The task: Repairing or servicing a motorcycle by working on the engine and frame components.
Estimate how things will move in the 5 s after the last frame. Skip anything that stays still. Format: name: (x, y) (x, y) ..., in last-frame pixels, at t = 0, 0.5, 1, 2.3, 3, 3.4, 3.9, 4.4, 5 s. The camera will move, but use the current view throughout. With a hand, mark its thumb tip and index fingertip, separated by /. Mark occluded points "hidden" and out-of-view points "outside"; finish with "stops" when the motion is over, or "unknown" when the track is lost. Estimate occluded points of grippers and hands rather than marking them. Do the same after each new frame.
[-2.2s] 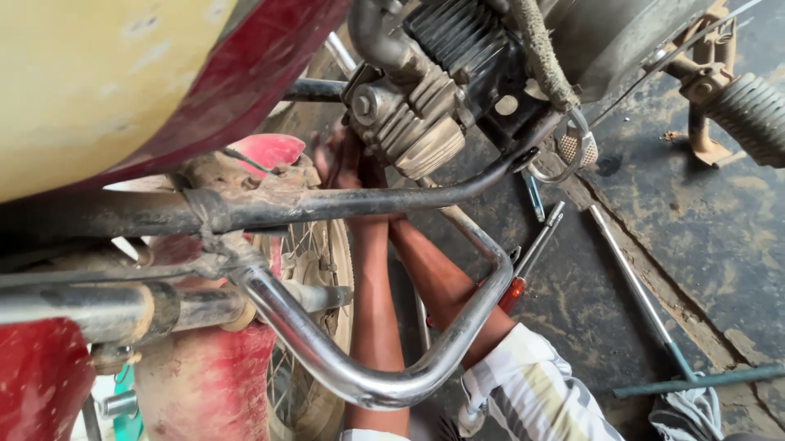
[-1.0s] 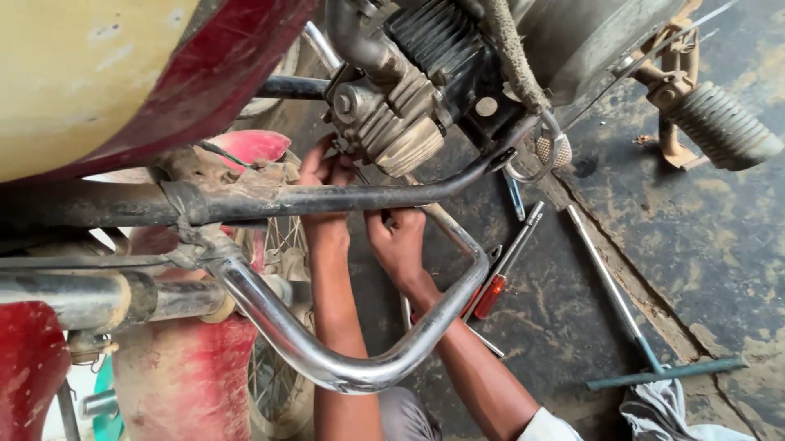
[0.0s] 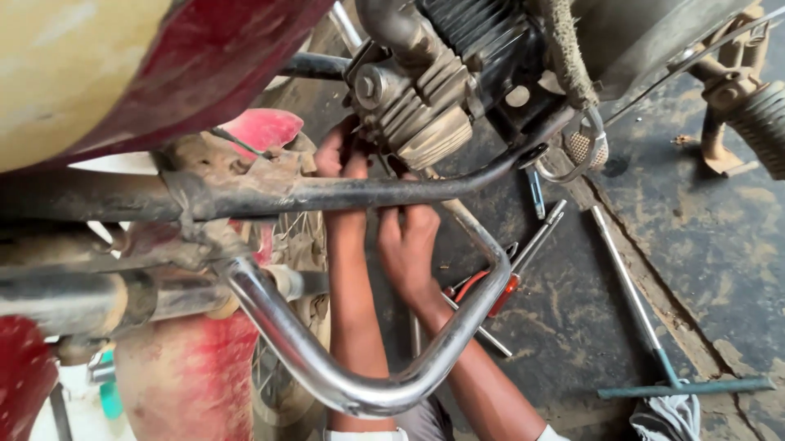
small silver spanner: (391, 175) (377, 218) (393, 221) (368, 213) (357, 194) (351, 184) hidden hidden (346, 182)
left hand: (355, 140)/(358, 116) (343, 140)/(352, 138) (338, 139)/(341, 136) (308, 133)/(310, 125) (319, 140)/(305, 116) (320, 147)/(309, 115) (330, 145)/(306, 111) (321, 140)/(307, 112) (332, 142)/(327, 119)
right hand: (387, 201)/(388, 189) (389, 229)/(382, 223) (400, 230)/(392, 237) (374, 241)/(375, 215) (350, 187)/(345, 183) (365, 216)/(360, 214) (341, 187)/(342, 187) (325, 169)/(324, 152) (357, 217)/(353, 222)

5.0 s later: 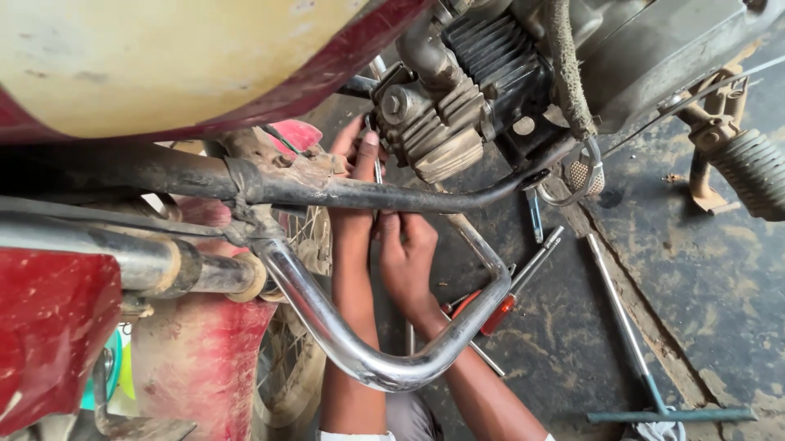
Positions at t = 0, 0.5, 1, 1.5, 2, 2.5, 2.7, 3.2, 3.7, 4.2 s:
small silver spanner: (378, 174) (386, 211) (382, 207) (398, 212) (399, 219) (404, 210) (406, 198) (416, 211) hidden hidden
left hand: (370, 134)/(365, 113) (346, 111)/(351, 108) (344, 94)/(350, 125) (345, 105)/(355, 139) (381, 175)/(389, 163) (393, 186)/(403, 179) (393, 183)/(404, 184) (396, 173)/(401, 164) (406, 178)/(393, 156) (402, 179)/(391, 156)
right hand: (385, 208)/(381, 213) (390, 222)/(380, 228) (391, 221)/(382, 226) (402, 224)/(400, 217) (393, 216)/(399, 207) (407, 221)/(404, 223) (414, 221)/(411, 220) (414, 220)/(416, 217) (412, 218)/(428, 199) (385, 212)/(387, 210)

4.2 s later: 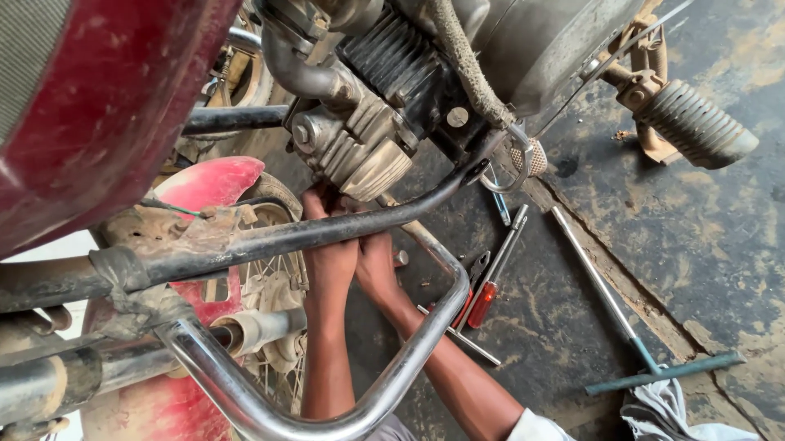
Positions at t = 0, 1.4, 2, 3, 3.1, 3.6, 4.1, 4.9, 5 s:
small silver spanner: hidden (349, 218) (358, 215) (373, 236) (371, 241) (462, 258) (521, 269) (572, 284) (572, 284)
left hand: (344, 202)/(328, 183) (334, 209)/(330, 194) (350, 205)/(339, 190) (353, 200)/(349, 186) (346, 201)/(345, 192) (318, 182)/(326, 170) (316, 182)/(330, 187) (322, 197)/(306, 186) (331, 191)/(309, 178)
right hand: (346, 234)/(349, 231) (373, 236)/(376, 245) (366, 217)/(363, 218) (393, 237)/(370, 246) (387, 244)/(369, 251) (429, 267)/(417, 277) (510, 288)/(502, 290) (483, 253)/(490, 239) (409, 213)/(411, 196)

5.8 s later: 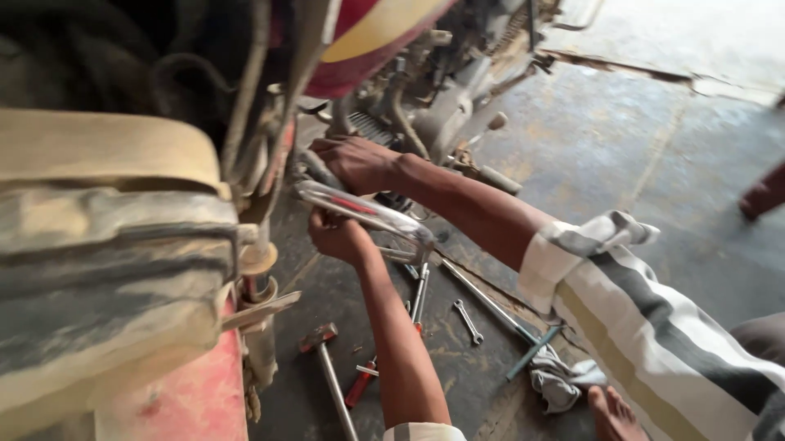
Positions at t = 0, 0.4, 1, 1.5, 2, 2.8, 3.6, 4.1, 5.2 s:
left hand: (333, 208)/(323, 199) (328, 210)/(320, 203) (326, 214)/(319, 218) (296, 220)/(308, 226) (277, 213)/(278, 203) (291, 187)/(294, 189) (296, 183)/(293, 185) (282, 188)/(284, 194) (263, 195)/(277, 199)
right hand: (332, 190)/(319, 174) (335, 183)/(318, 167) (335, 183)/(322, 173) (353, 164)/(319, 150) (340, 150)/(309, 128) stops

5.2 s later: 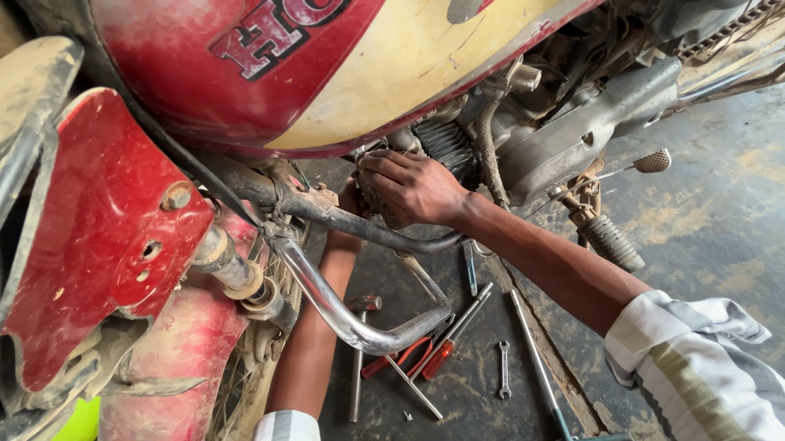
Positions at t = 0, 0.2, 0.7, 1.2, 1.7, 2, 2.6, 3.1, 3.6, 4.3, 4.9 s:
left hand: (347, 181)/(358, 188) (343, 184)/(350, 193) (351, 177)/(351, 170) (354, 166)/(351, 173) (352, 167)/(350, 182) (351, 166)/(352, 188) (352, 163)/(356, 183) (348, 163)/(352, 176) (351, 160)/(355, 176) (351, 144)/(355, 174) (352, 156)/(356, 171)

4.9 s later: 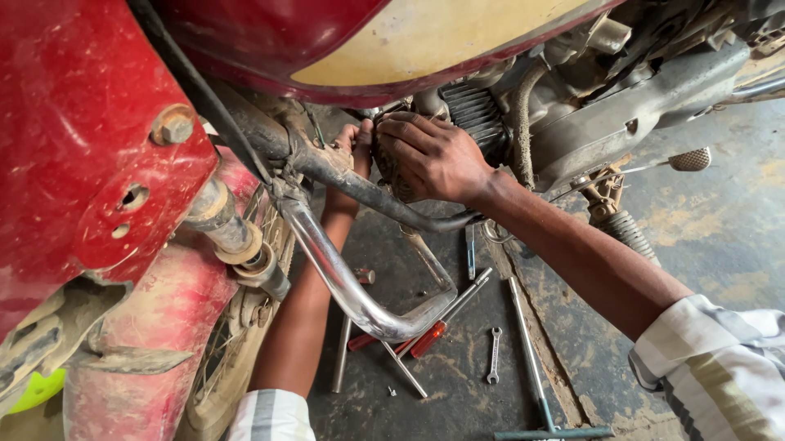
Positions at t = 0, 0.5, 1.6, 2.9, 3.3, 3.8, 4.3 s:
left hand: (370, 123)/(370, 141) (360, 116)/(361, 150) (326, 140)/(346, 153) (357, 125)/(364, 136) (320, 140)/(338, 147) (368, 150)/(365, 149) (382, 160)/(375, 156)

